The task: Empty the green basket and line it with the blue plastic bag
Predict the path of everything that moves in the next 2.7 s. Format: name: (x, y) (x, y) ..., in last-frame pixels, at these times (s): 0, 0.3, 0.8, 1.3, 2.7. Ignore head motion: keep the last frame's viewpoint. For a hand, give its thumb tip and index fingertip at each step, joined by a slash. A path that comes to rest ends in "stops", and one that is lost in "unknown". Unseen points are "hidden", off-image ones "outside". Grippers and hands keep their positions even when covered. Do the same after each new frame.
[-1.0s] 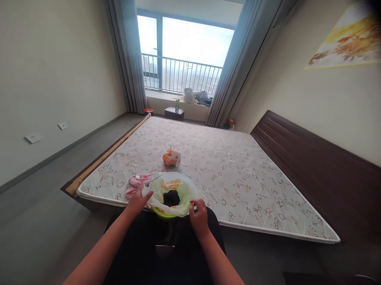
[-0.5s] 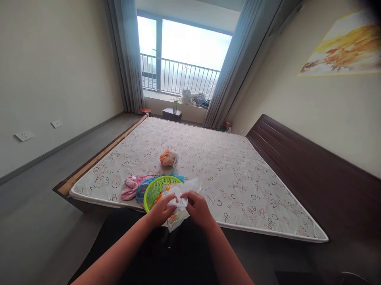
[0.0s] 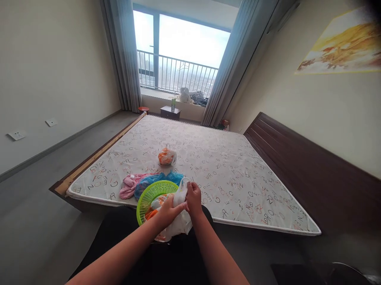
white and orange plastic trash bag: (171, 217) (167, 227) (171, 228) (169, 226) (169, 230)
left hand: (187, 204)/(188, 203) (181, 216)/(184, 215) unknown
right hand: (189, 182)/(189, 190) (186, 182)/(186, 188) (153, 222)/(158, 219) (175, 212)/(172, 217) (185, 207)/(182, 207)

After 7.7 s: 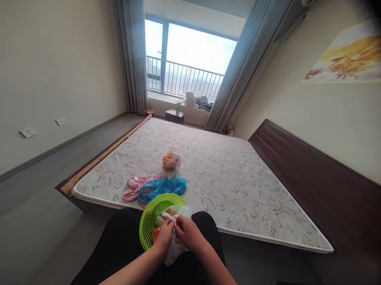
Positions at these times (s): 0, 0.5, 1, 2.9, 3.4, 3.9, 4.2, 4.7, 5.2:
right hand: (177, 226)/(177, 228) (175, 225)/(174, 227) (184, 217)/(181, 211) (174, 225)/(174, 226) (180, 216)/(181, 200) (178, 215)/(176, 212) (177, 218)/(175, 217) (184, 222)/(182, 213) (190, 207)/(191, 206)

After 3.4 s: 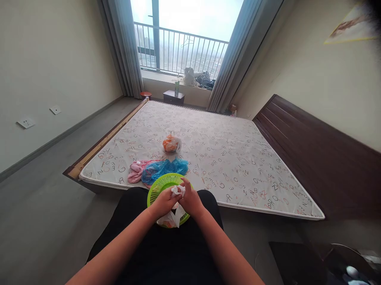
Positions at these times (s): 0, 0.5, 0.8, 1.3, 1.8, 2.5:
white and orange plastic trash bag: (171, 211) (176, 209) (177, 212) (177, 210) (175, 207) (168, 199)
left hand: (181, 194)/(181, 196) (181, 195)/(185, 195) (180, 199)/(187, 197) (182, 197)/(184, 198) (177, 191)/(177, 196) (147, 183)/(146, 189)
right hand: (180, 194)/(180, 180) (178, 193)/(176, 191) (177, 196)/(175, 195) (183, 199)/(181, 191) (189, 186)/(190, 185) (199, 195)/(202, 196)

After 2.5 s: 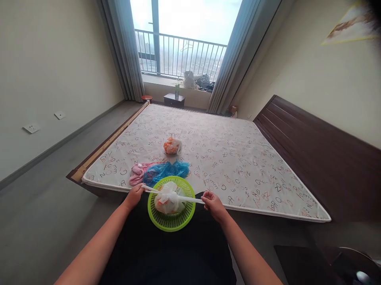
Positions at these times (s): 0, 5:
white and orange plastic trash bag: (169, 201) (152, 157)
green plastic basket: (171, 205) (177, 200)
right hand: (200, 197)/(203, 198) (196, 196)/(196, 192)

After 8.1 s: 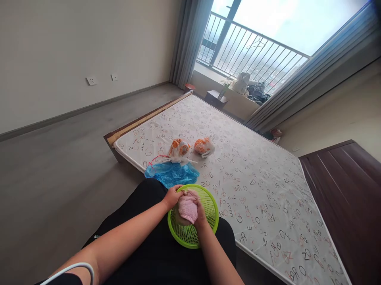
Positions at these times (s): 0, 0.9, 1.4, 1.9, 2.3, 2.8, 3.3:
green plastic basket: (193, 216) (199, 205) (199, 204) (193, 206) (197, 206) (204, 200) (204, 200)
pink cloth: (188, 208) (243, 217) (240, 174) (179, 126) (159, 143) stops
left hand: (185, 191)/(186, 188) (185, 187)/(186, 184) (187, 185)/(188, 184) (185, 187)/(186, 185) (186, 184)/(187, 184) (165, 164)/(164, 163) (169, 161)/(169, 157)
right hand: (187, 200)/(184, 191) (268, 220)/(268, 212) (255, 168)/(252, 165) (188, 125)/(192, 120) (195, 188)/(193, 179) (229, 250)/(231, 239) (231, 248)/(228, 240)

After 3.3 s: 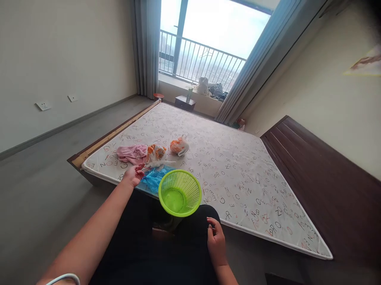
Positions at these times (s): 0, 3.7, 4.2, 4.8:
blue plastic bag: (152, 180) hidden (177, 184) (177, 200)

